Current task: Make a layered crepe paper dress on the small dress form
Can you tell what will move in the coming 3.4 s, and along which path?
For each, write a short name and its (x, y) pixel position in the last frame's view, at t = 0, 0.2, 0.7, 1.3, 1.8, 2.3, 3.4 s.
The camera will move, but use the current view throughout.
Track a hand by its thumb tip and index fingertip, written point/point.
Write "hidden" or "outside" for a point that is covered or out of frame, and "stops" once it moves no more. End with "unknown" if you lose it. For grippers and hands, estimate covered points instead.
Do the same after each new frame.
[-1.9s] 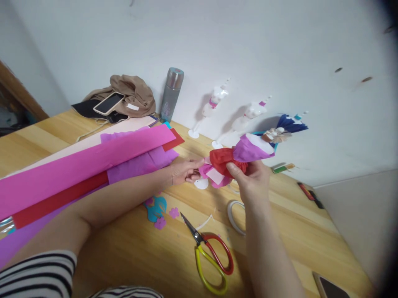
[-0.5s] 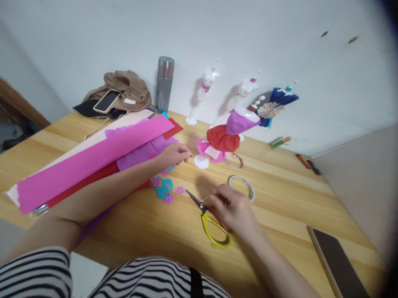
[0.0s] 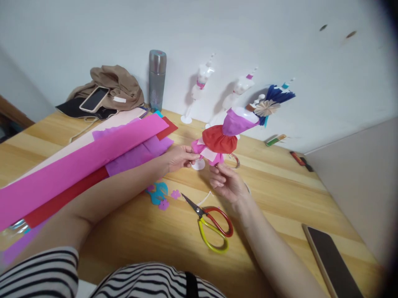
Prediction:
small dress form with purple, red and pink paper dress: (220, 139) (220, 141) (220, 140) (225, 133) (196, 153) stops
left hand: (204, 157)/(199, 158) (202, 156)/(198, 158) (195, 159)/(195, 155) (207, 171)/(203, 171) (201, 184)/(191, 188) (189, 162)/(191, 159) (179, 168)/(177, 171)
right hand: (215, 165)/(218, 171) (214, 164)/(217, 168) (209, 170)/(212, 174) (208, 175)/(211, 183) (202, 182)/(208, 188) (207, 168)/(208, 166) (205, 175)/(212, 187)

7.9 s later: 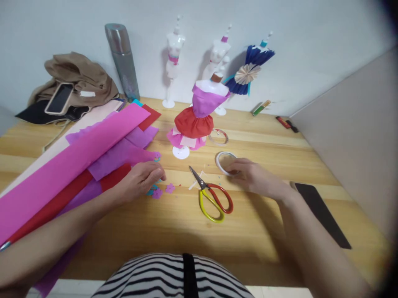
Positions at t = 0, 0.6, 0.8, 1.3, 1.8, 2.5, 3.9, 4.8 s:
white tape roll: hidden (216, 181) (210, 181) (205, 187) (203, 179) (199, 175) (201, 171) (199, 166)
left hand: (163, 169)/(163, 183) (205, 181)/(211, 180) (207, 183)/(206, 186) (201, 178)/(198, 184) (196, 174)/(194, 177) (199, 185)/(195, 194) (192, 174)/(189, 182) (190, 170)/(189, 177)

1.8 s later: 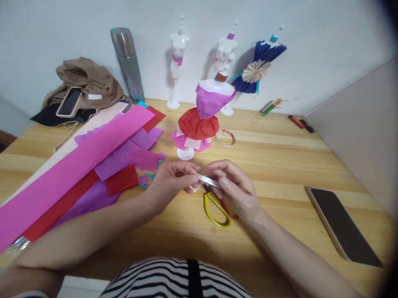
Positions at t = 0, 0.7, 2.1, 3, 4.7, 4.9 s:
scissors with red and yellow handles: (215, 200) (215, 200) (215, 200) (215, 200) (249, 215) (250, 211)
white tape roll: (207, 182) (202, 179) (203, 174) (201, 169) (205, 161) (207, 164)
left hand: (200, 178)/(197, 180) (202, 189)/(198, 198) (196, 177)/(193, 186) (194, 173)/(192, 180) (186, 160)/(181, 165) (189, 163)/(183, 167)
right hand: (219, 177)/(207, 170) (205, 191)/(209, 199) (220, 178)/(218, 182) (211, 182)/(220, 189) (256, 225)/(237, 200) (245, 212)/(235, 206)

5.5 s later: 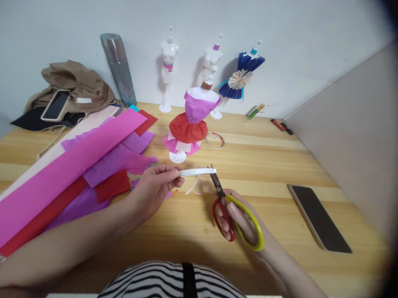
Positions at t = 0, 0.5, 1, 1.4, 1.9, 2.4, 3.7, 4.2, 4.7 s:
scissors with red and yellow handles: (228, 205) (227, 207) (227, 206) (229, 198) (237, 178) stops
white tape roll: (197, 172) (198, 169) (197, 172) (195, 167) (200, 171) (201, 175) (200, 188) (193, 189) (191, 207)
left hand: (184, 171)/(178, 175) (183, 170)/(178, 174) (184, 171)/(178, 176) (181, 167)/(176, 172) (180, 171)/(177, 178) (184, 172)/(177, 179) (173, 186)/(175, 195) (171, 188)/(167, 193) (175, 204)/(166, 211)
right hand: (226, 201)/(221, 206) (224, 205)/(219, 203) (220, 202)/(219, 202) (225, 203)/(223, 189) (204, 186)/(194, 174) (199, 195)/(198, 203) unknown

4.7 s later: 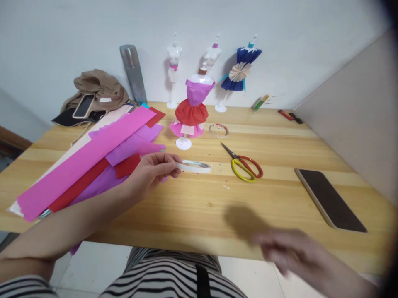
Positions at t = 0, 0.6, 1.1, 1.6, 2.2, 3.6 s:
white tape roll: (193, 166) (190, 171) (191, 171) (193, 180) (192, 171) (184, 206)
left hand: (180, 164)/(173, 170) (177, 172)/(171, 178) (179, 175)/(174, 181) (186, 177)/(182, 181) (185, 170)/(180, 172) (171, 216)/(171, 220)
right hand: (256, 236)/(246, 229) (218, 169)/(219, 172) (221, 166)/(229, 175) (203, 187)/(191, 186) (208, 177)/(195, 174) (211, 170)/(202, 168)

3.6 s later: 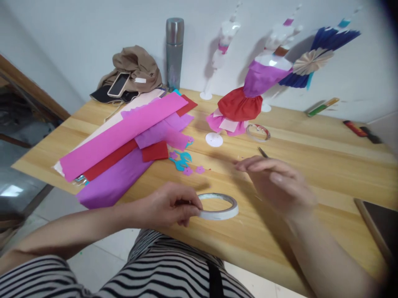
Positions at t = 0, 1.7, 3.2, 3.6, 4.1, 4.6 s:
white tape roll: (217, 206) (222, 179) (236, 173) (235, 167) (238, 167) (240, 169)
turquoise paper cutout: (183, 161) hidden (255, 171) (281, 175) (272, 169) (272, 169)
left hand: (203, 213)/(199, 217) (214, 186)/(208, 186) (246, 173)/(229, 181) (236, 172)/(231, 177) (240, 175)/(232, 180) (240, 177)/(233, 182)

